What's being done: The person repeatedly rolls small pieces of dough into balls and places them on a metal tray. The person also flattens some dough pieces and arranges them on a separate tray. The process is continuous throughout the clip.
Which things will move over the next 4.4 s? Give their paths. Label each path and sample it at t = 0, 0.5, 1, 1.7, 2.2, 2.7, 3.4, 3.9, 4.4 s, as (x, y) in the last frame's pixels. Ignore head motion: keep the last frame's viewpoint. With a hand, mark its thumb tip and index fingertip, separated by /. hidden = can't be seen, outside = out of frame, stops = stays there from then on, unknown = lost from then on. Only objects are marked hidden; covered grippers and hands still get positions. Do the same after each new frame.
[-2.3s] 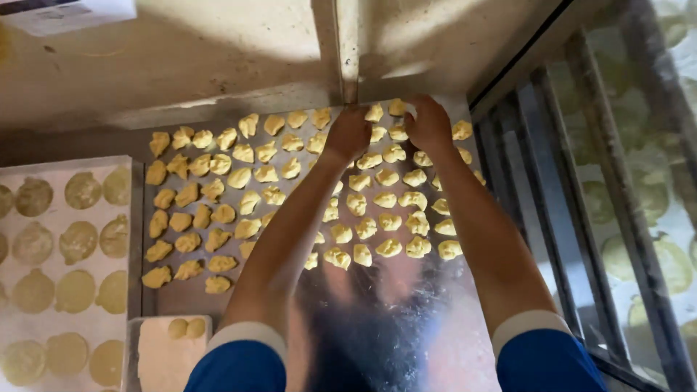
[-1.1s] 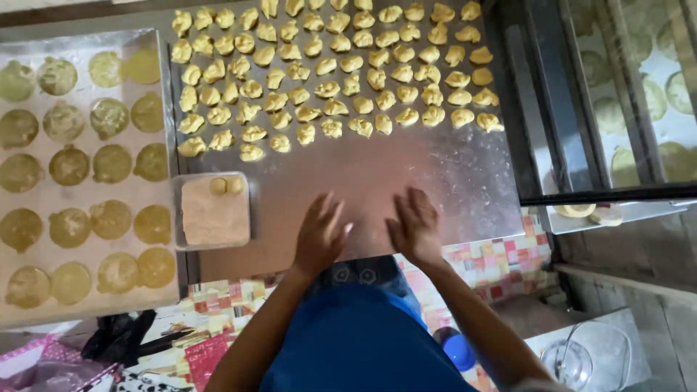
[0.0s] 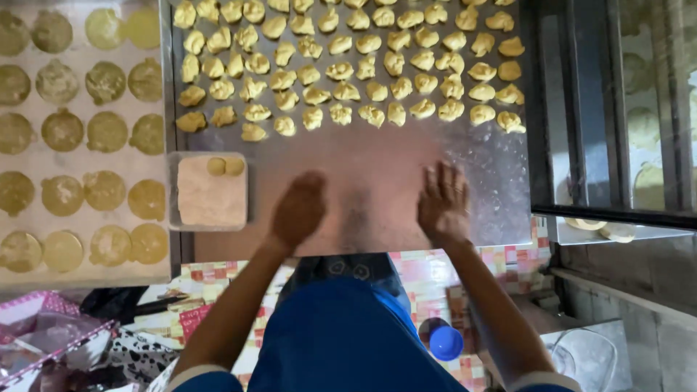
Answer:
left hand: (327, 207)/(328, 188) (340, 235)/(345, 216) (315, 211)/(315, 204) (333, 227)/(334, 204) (321, 208)/(324, 191) (351, 233)/(352, 216) (339, 213)/(337, 207) (356, 229)/(354, 220) (334, 215)/(334, 198)
right hand: (417, 198)/(419, 171) (405, 217)/(401, 200) (421, 212)/(425, 182) (407, 219)/(403, 193) (442, 185)/(428, 172) (392, 216)/(388, 195) (404, 199)/(395, 176) (393, 223)/(389, 199) (410, 207)/(403, 184)

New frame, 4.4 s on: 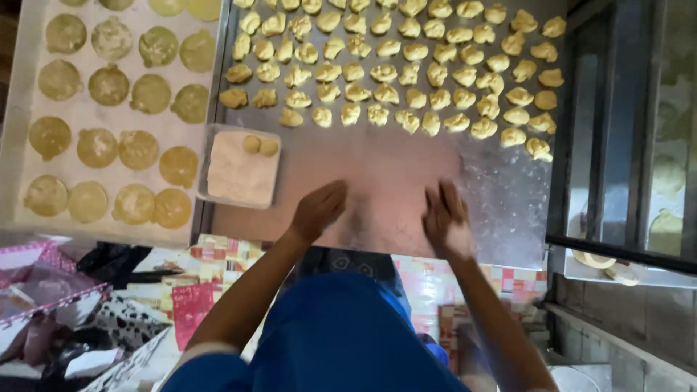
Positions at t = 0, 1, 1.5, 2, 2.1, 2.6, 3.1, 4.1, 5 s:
left hand: (347, 211)/(350, 195) (350, 210)/(350, 197) (374, 224)/(374, 213) (354, 204)/(352, 196) (368, 220)/(367, 211) (355, 206)/(354, 195) (366, 222)/(367, 209) (361, 219)/(363, 211) (336, 226)/(340, 210)
right hand: (422, 215)/(420, 192) (422, 210)/(418, 192) (394, 212)/(391, 189) (422, 210)/(420, 193) (400, 215)/(400, 202) (415, 204)/(411, 186) (397, 214)/(396, 196) (396, 218)/(394, 199) (406, 227)/(403, 208)

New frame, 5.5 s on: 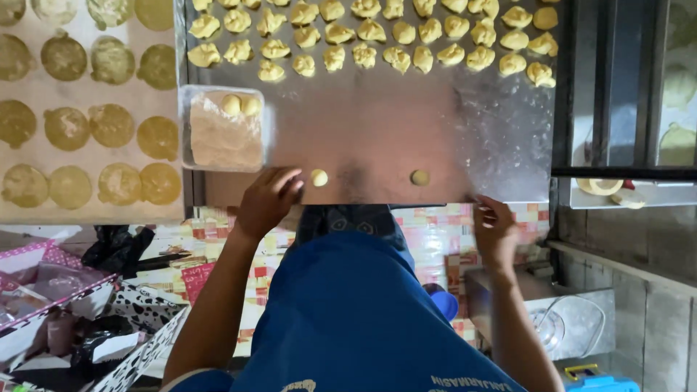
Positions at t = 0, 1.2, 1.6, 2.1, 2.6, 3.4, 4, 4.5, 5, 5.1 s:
small yellow dough piece: (319, 177) (312, 176) (328, 163) (325, 163) (325, 163) (325, 163) (325, 163) (325, 163) (317, 165) (319, 163)
small yellow dough piece: (419, 176) (396, 173) (380, 165) (371, 174) (352, 180) (324, 188) (323, 185) (277, 160) (254, 138) (249, 134)
left hand: (302, 183)/(301, 173) (306, 187)/(306, 162) (327, 174)/(325, 158) (342, 199)/(341, 188) (313, 209)/(315, 202) (277, 226)/(271, 212) (257, 224)/(244, 205) (237, 203)/(234, 195) (318, 182)/(302, 163) (320, 178)/(310, 159)
right hand: (478, 206)/(481, 198) (409, 180)/(389, 162) (389, 176)/(376, 159) (380, 189)/(376, 169) (358, 201)/(363, 183) (329, 206)/(327, 180) (313, 206)/(312, 176) (269, 175)/(266, 149) (192, 108)/(196, 107) (195, 107)/(200, 107)

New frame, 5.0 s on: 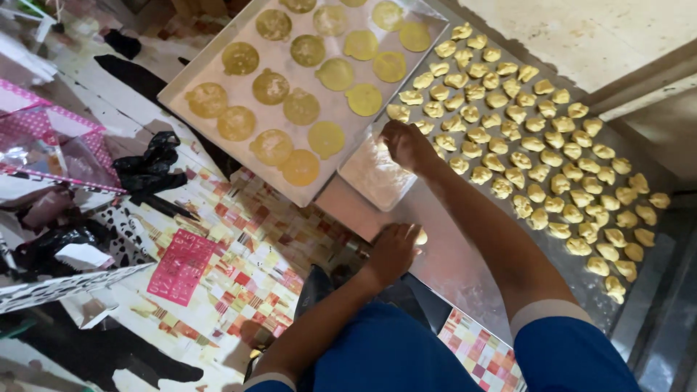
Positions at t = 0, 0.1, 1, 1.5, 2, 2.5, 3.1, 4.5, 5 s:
small yellow dough piece: (420, 236) (420, 236) (490, 249) (551, 290) (565, 302) (558, 304) (542, 296) hidden (374, 166)
small yellow dough piece: (432, 199) (430, 194) (412, 155) stops
left hand: (418, 251)/(420, 229) (420, 248)/(424, 230) (485, 269)/(488, 235) (560, 314)/(579, 312) (593, 330)/(615, 332) (589, 329)/(602, 328) (567, 315)/(579, 314) (311, 221)/(310, 218) (448, 179)/(444, 176)
right hand: (382, 139)/(383, 140) (382, 139)/(382, 141) (476, 267)/(501, 238) (537, 309)/(568, 289) (562, 322)/(585, 298) (570, 325)/(579, 315) (536, 317)/(560, 298) (378, 145)/(379, 145) (473, 146)/(473, 133)

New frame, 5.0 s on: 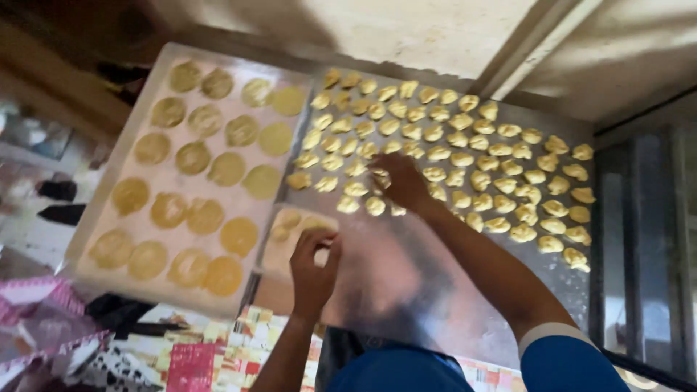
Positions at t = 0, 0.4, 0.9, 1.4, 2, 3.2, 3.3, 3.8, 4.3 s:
small yellow dough piece: (468, 103) (468, 103) (487, 109) (389, 304) hidden hidden hidden hidden hidden
small yellow dough piece: (488, 110) (484, 117) (546, 164) (499, 345) hidden hidden hidden hidden hidden
left hand: (340, 239)/(336, 237) (456, 124)/(456, 113) (482, 112)/(488, 102) (396, 329)/(396, 293) (395, 298)/(403, 280) (400, 339)/(415, 315) (386, 295)/(391, 274) (419, 341)/(426, 319) (372, 292)/(384, 279)
right hand: (374, 181)/(369, 170) (473, 118)/(480, 109) (527, 156)/(534, 152) (499, 357)/(514, 338) (492, 319)/(500, 295) (455, 333)/(462, 306) (490, 318)/(499, 294) (452, 332)/(456, 305) (494, 329)/(497, 303)

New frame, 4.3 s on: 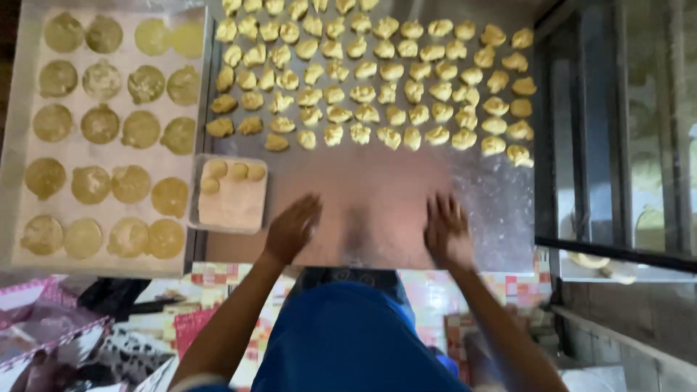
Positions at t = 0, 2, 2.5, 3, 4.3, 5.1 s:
left hand: (315, 220)/(323, 205) (356, 239)/(353, 223) (332, 228)/(335, 212) (360, 243)/(359, 227) (352, 236)/(353, 225) (359, 222)/(360, 206)
right hand: (429, 223)/(427, 197) (396, 239)/(394, 217) (416, 218)/(407, 199) (389, 235)/(388, 220) (390, 235)/(394, 217) (390, 213)/(393, 198)

